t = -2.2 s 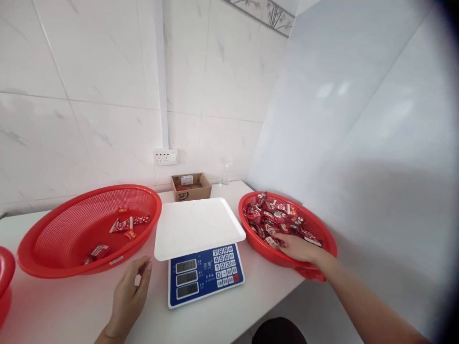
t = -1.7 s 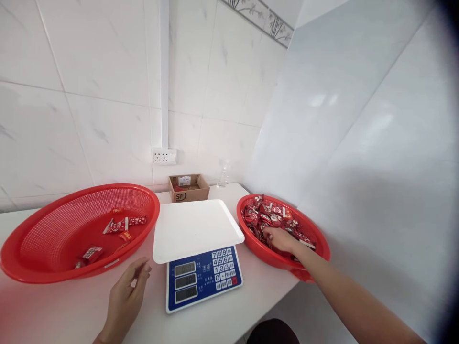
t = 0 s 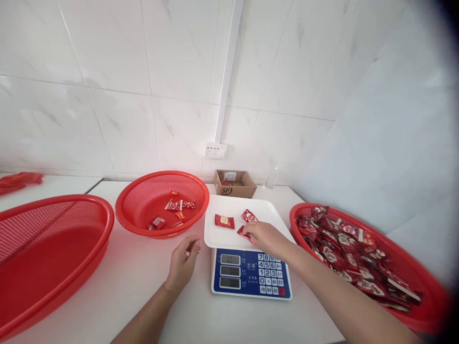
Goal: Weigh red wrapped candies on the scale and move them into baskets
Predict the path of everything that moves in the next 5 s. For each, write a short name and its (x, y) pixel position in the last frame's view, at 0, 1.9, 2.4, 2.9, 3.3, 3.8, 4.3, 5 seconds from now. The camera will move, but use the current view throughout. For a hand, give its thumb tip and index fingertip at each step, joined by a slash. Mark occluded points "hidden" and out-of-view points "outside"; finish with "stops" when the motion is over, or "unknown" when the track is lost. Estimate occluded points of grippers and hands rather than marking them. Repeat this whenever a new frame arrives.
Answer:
red candy with white lettering: (245, 233) (255, 236) stops
small dark brown candy: hidden hidden hidden hidden (269, 225) (241, 224) stops

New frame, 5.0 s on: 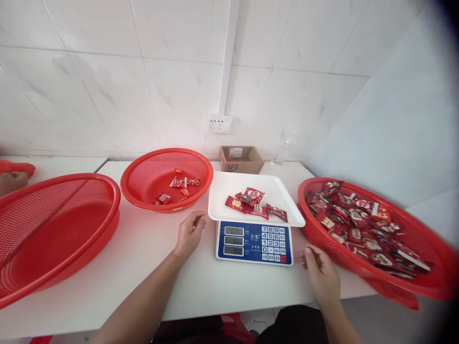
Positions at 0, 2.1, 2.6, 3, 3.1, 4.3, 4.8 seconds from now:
red plastic mesh basket: (54, 232) (159, 169) (169, 174) stops
left hand: (204, 218)/(206, 215) (119, 192)/(137, 184) (192, 197)/(196, 188) (253, 216)/(255, 198) (253, 214)/(253, 200) (292, 217)/(282, 206) (260, 173)/(251, 176)
right hand: (307, 248)/(305, 245) (301, 251)/(297, 245) stops

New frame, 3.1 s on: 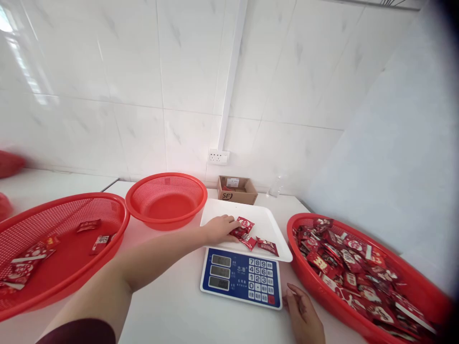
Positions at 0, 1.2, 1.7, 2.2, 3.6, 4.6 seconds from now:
left hand: (240, 243)/(241, 229) (278, 250)/(270, 239) (247, 204)/(240, 205) unknown

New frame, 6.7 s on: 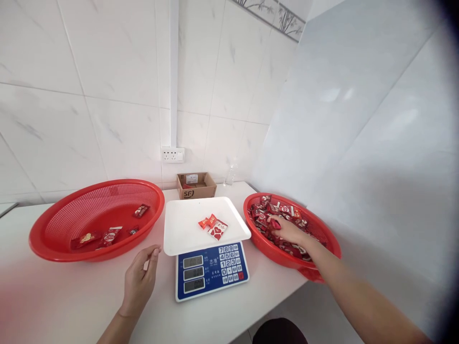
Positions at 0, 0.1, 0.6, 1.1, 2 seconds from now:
red candy with gold characters: hidden (278, 218) (219, 213) (188, 236) (188, 236)
red candy with pale lettering: hidden hidden hidden (220, 213) (244, 206)

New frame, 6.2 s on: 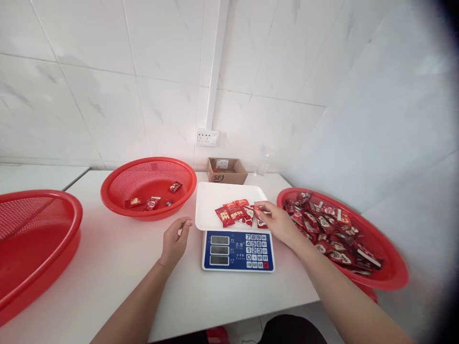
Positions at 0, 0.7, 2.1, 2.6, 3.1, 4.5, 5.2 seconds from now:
red plastic basket with white sticker: (34, 250) (34, 250) (77, 186) (162, 184) (165, 180) stops
left hand: (189, 222)/(191, 221) (188, 224)/(192, 221) (86, 215)/(111, 197) (122, 202)/(140, 193) (173, 201)/(176, 193) (190, 183)/(182, 180) (274, 226)/(266, 211)
right hand: (257, 210)/(253, 206) (285, 256)/(287, 255) (281, 257)/(280, 250) unknown

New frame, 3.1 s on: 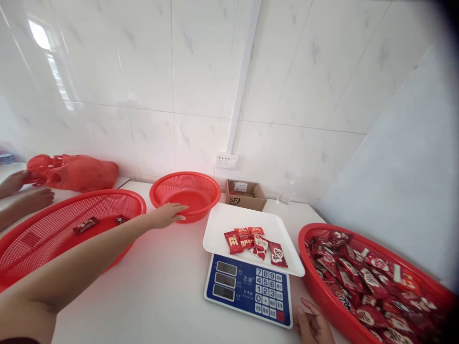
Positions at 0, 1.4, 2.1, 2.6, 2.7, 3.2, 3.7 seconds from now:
red and white patterned candy: (260, 247) (260, 247) (260, 247) (260, 247) (260, 247) (260, 247) (251, 228)
left hand: (186, 216)/(190, 209) (204, 201)/(198, 197) (290, 265)/(282, 245) (245, 220)/(251, 216) (233, 208)/(239, 203) (232, 220)/(240, 212) (251, 232)/(252, 230)

